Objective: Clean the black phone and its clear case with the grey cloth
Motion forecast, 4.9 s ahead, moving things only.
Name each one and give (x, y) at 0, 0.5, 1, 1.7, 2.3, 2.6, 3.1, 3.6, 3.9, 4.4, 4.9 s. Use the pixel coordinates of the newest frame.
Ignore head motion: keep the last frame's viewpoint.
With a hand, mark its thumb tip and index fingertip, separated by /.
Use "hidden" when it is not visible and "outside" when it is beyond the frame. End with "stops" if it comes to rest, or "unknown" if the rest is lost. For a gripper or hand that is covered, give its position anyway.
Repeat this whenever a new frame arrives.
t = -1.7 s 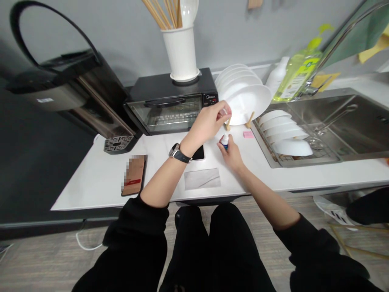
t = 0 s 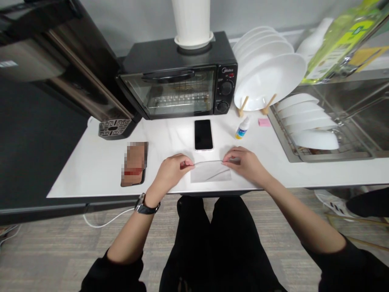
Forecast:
grey cloth: (210, 171) (210, 167) (211, 161) (211, 158) (211, 139) (211, 169) (213, 170) (211, 168) (216, 180) (211, 168) (209, 169)
small white spray bottle with blue and yellow label: (243, 128) (243, 128) (243, 128) (243, 128) (243, 128) (243, 128) (243, 128) (243, 128) (243, 128) (243, 128) (237, 159)
left hand: (193, 168)/(191, 169) (194, 164)/(196, 165) (196, 162)/(194, 164) (196, 156)/(196, 158) (192, 149)/(191, 148) (200, 194)/(196, 190) (196, 159)/(194, 161) (202, 169)/(207, 148) (200, 179)/(216, 179) (206, 164)/(210, 160) (199, 160)/(211, 157)
right hand: (222, 161)/(225, 164) (224, 159)/(228, 161) (228, 155)/(231, 155) (231, 151)/(232, 152) (236, 144)/(236, 145) (233, 186)/(231, 185) (222, 152)/(222, 154) (231, 150)/(233, 155) (228, 148)/(230, 153) (244, 129)/(258, 121) (235, 153)/(233, 135)

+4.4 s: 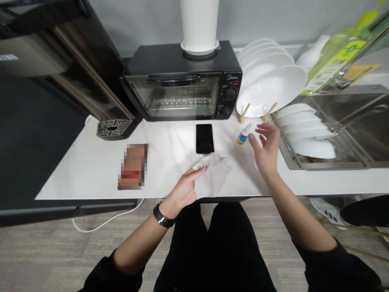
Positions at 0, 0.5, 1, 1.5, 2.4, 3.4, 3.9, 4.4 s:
grey cloth: (213, 174) (210, 174) (210, 175) (209, 175) (209, 175) (217, 181) (215, 178) (214, 174)
small white spray bottle with blue and yellow label: (244, 135) (239, 165) (236, 167) (229, 172) (231, 170) (257, 130) stops
left hand: (208, 169)/(212, 166) (200, 165)/(212, 162) (199, 165)/(209, 165) (199, 166)/(211, 161) (199, 165)/(212, 161) (208, 173)/(216, 177) unknown
right hand: (246, 136)/(259, 128) (238, 159)/(235, 141) (227, 171)/(225, 155) (221, 175)/(216, 165) (225, 171)/(221, 162) (226, 167)/(223, 168) (224, 164)/(228, 166) (226, 162)/(225, 153)

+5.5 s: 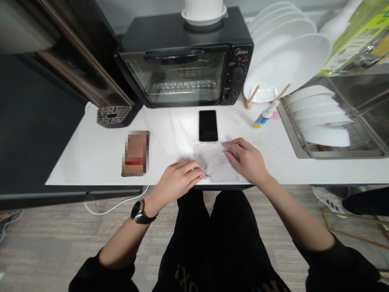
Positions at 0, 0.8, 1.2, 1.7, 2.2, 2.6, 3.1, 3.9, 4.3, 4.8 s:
black phone: (208, 126) (208, 126) (210, 120) (208, 121) (206, 116) (207, 116) (207, 116) (207, 116) (211, 124) (211, 124)
clear phone case: (208, 126) (208, 126) (210, 120) (208, 121) (206, 116) (207, 116) (207, 116) (207, 116) (211, 124) (211, 124)
left hand: (202, 178)/(202, 178) (202, 167)/(202, 144) (215, 121)/(200, 118) (211, 131)/(206, 114) (212, 128)/(208, 104) (211, 130)/(209, 106) (210, 129)/(210, 104) (211, 130)/(211, 103) (213, 135)/(216, 111) (215, 136)/(217, 111)
right hand: (226, 152)/(223, 145) (225, 165)/(223, 143) (222, 120)/(217, 114) (217, 114)/(217, 111) (218, 121)/(209, 109) (219, 122)/(209, 110) (217, 118)/(209, 111) (220, 121)/(208, 118) (223, 105)/(218, 121) (223, 107)/(216, 120)

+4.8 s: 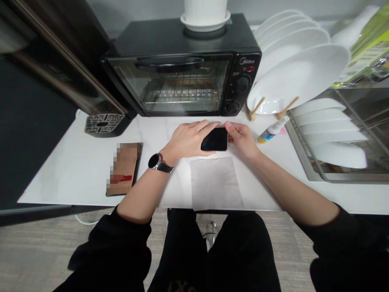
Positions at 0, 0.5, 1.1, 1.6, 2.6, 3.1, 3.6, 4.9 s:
black phone: (211, 140) (212, 140) (213, 139) (209, 126) (210, 123) (175, 112) (196, 114) (211, 136)
clear phone case: (211, 140) (212, 140) (213, 139) (210, 127) (219, 129) (217, 129) (225, 133) (212, 146)
left hand: (215, 151)/(218, 124) (214, 151)/(218, 125) (215, 151)/(219, 123) (212, 138)/(210, 109) (217, 136)/(214, 106) (171, 105)/(181, 86) (202, 118)/(197, 94) (213, 142)/(216, 129)
right hand: (225, 122)/(217, 134) (226, 121)/(221, 136) (229, 117)/(227, 136) (222, 128)/(213, 134) (226, 123)/(219, 131) (238, 120)/(226, 126) (255, 120)/(240, 126) (232, 124)/(223, 134)

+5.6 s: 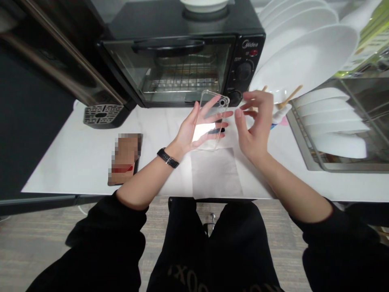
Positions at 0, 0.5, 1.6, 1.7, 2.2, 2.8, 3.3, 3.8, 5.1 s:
grey cloth: (216, 173) (219, 174) (208, 143) (207, 141) (213, 129) (204, 135) (213, 135) (211, 128) (224, 137)
clear phone case: (211, 121) (211, 127) (196, 124) (198, 123) (213, 126) (191, 119) (207, 124) (215, 134) (219, 144)
left hand: (198, 100)/(219, 97) (205, 106)/(223, 102) (184, 104)/(197, 97) (187, 104)/(200, 98) (208, 111)/(220, 104) (176, 103)/(187, 93) (193, 103)/(208, 95) (207, 112)/(222, 105) (214, 120)/(236, 122)
right hand: (239, 110)/(241, 98) (231, 160)/(236, 162) (196, 170)/(200, 134) (197, 164)/(202, 130) (203, 152)/(210, 114) (197, 163)/(199, 127) (215, 131)/(208, 128) (213, 133)/(204, 127) (220, 123)/(214, 123)

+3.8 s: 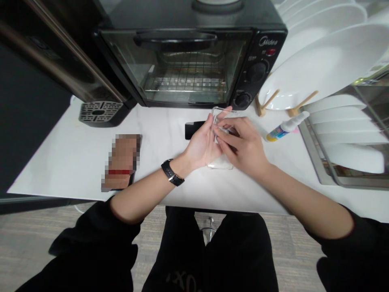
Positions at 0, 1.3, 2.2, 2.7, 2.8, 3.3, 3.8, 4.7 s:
grey cloth: (218, 134) (232, 144) (221, 152) (233, 136) (233, 141) (213, 148) (221, 138) (210, 154)
clear phone case: (221, 140) (224, 150) (212, 129) (226, 148) (227, 149) (213, 131) (216, 134) (214, 132)
left hand: (213, 115)/(230, 108) (221, 124)/(244, 128) (198, 103)/(215, 100) (219, 119)/(240, 119) (222, 123)/(241, 122) (199, 108)/(214, 101) stops
right hand: (219, 139)/(210, 132) (227, 129)/(220, 127) (218, 144)/(217, 148) (232, 123)/(228, 123) (228, 126)/(226, 126) (208, 159)/(209, 163) (224, 135)/(224, 141) (210, 159)/(208, 164)

